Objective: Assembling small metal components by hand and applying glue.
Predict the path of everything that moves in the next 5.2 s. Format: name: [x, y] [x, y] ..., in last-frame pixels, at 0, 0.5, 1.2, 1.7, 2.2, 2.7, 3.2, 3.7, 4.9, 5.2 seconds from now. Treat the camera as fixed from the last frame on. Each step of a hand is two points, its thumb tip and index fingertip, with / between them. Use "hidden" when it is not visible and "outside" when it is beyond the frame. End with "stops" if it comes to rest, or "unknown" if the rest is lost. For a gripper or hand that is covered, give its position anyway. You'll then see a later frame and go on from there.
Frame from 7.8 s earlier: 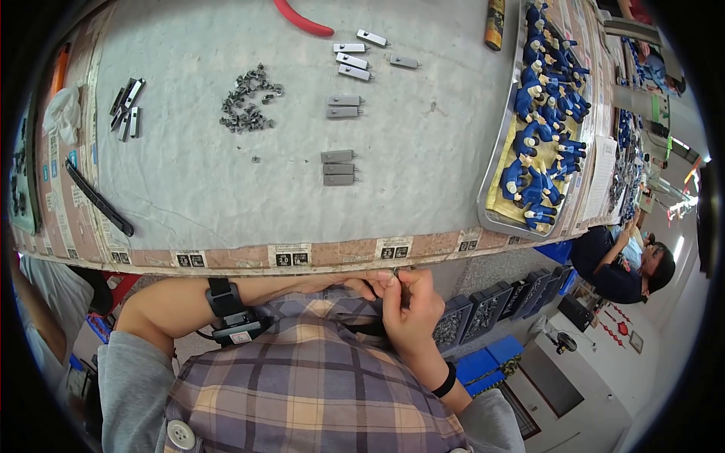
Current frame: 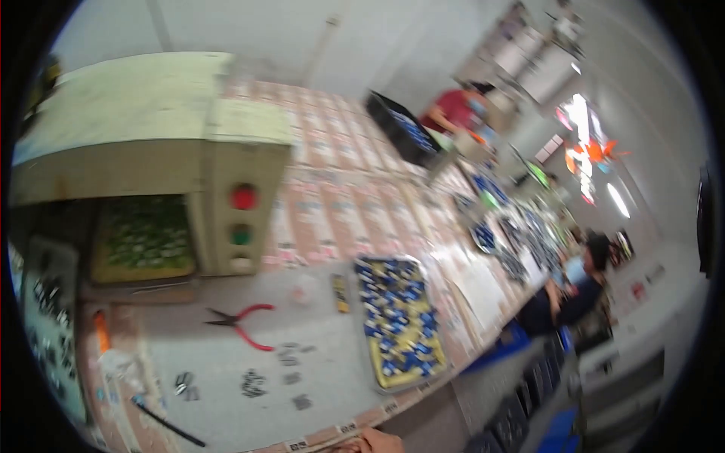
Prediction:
gray rectangular metal piece: hidden hidden [379, 438] [357, 440] [340, 434] [350, 386] [328, 356] [331, 363] stops
right hand: [364, 437]/[369, 436] [366, 445]/[367, 440] [382, 441]/[386, 439] [352, 444]/[351, 437] [340, 439]/[336, 431] [349, 396]/[351, 387] [336, 360]/[338, 357] [343, 363]/[343, 362] [336, 328]/[328, 313] [363, 300]/[364, 283]

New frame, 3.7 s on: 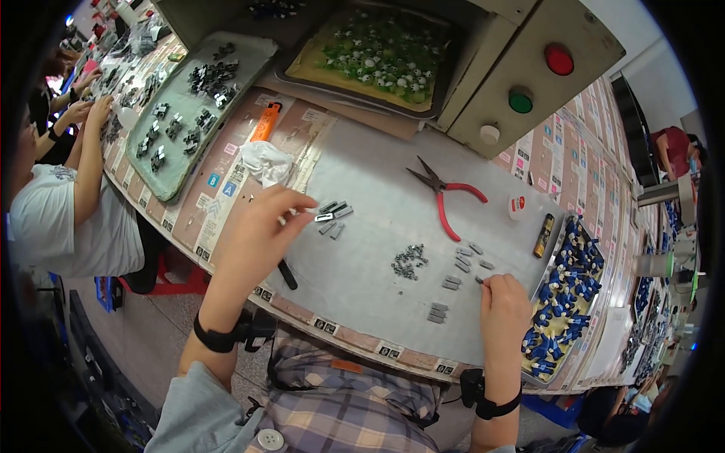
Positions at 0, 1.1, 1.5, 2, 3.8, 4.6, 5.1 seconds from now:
gray rectangular metal piece with hole: hidden hidden [354, 239] [368, 258] [392, 290] stops
white plastic glue bottle with red label: [517, 207] [517, 207] [517, 207] [527, 204] [435, 337] [495, 340] [483, 348]
left hand: [307, 216]/[311, 201] [352, 243]/[351, 236] [349, 245]/[351, 236] [359, 256]/[362, 247] [384, 290]/[394, 271] [384, 282]/[389, 271] [380, 280]/[390, 273]
right hand: [489, 289]/[492, 288] [528, 243]/[528, 223] [558, 236]/[563, 221] [520, 203]/[532, 197] [412, 353]/[431, 310] [479, 364]/[502, 327] [451, 381]/[495, 339]

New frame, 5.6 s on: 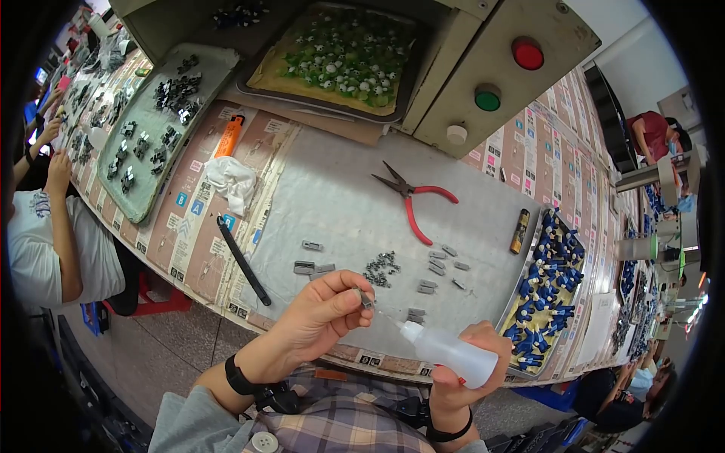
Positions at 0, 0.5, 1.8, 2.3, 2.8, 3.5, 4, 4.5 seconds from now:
gray rectangular metal piece with hole: [365, 299] [313, 273] [311, 268] [310, 270] [315, 270] [326, 274] [376, 297] [382, 299]
white plastic glue bottle with red label: [455, 354] [524, 206] [490, 204] stops
tiny dark metal part: hidden hidden hidden hidden [405, 258] [406, 256] [410, 304] [399, 305]
left hand: [353, 294]/[362, 287] [300, 269]/[308, 257] [297, 264]/[306, 253] [297, 264]/[307, 255] [301, 266]/[311, 256] [317, 271]/[325, 261] [371, 297]/[377, 287] [373, 295]/[379, 289]
right hand: [414, 382]/[469, 344] [514, 209]/[524, 197] [404, 286]/[406, 280] [402, 274]/[404, 270] [411, 263]/[415, 262] [410, 261]/[415, 261] [419, 303]/[411, 301] [405, 307]/[405, 300]

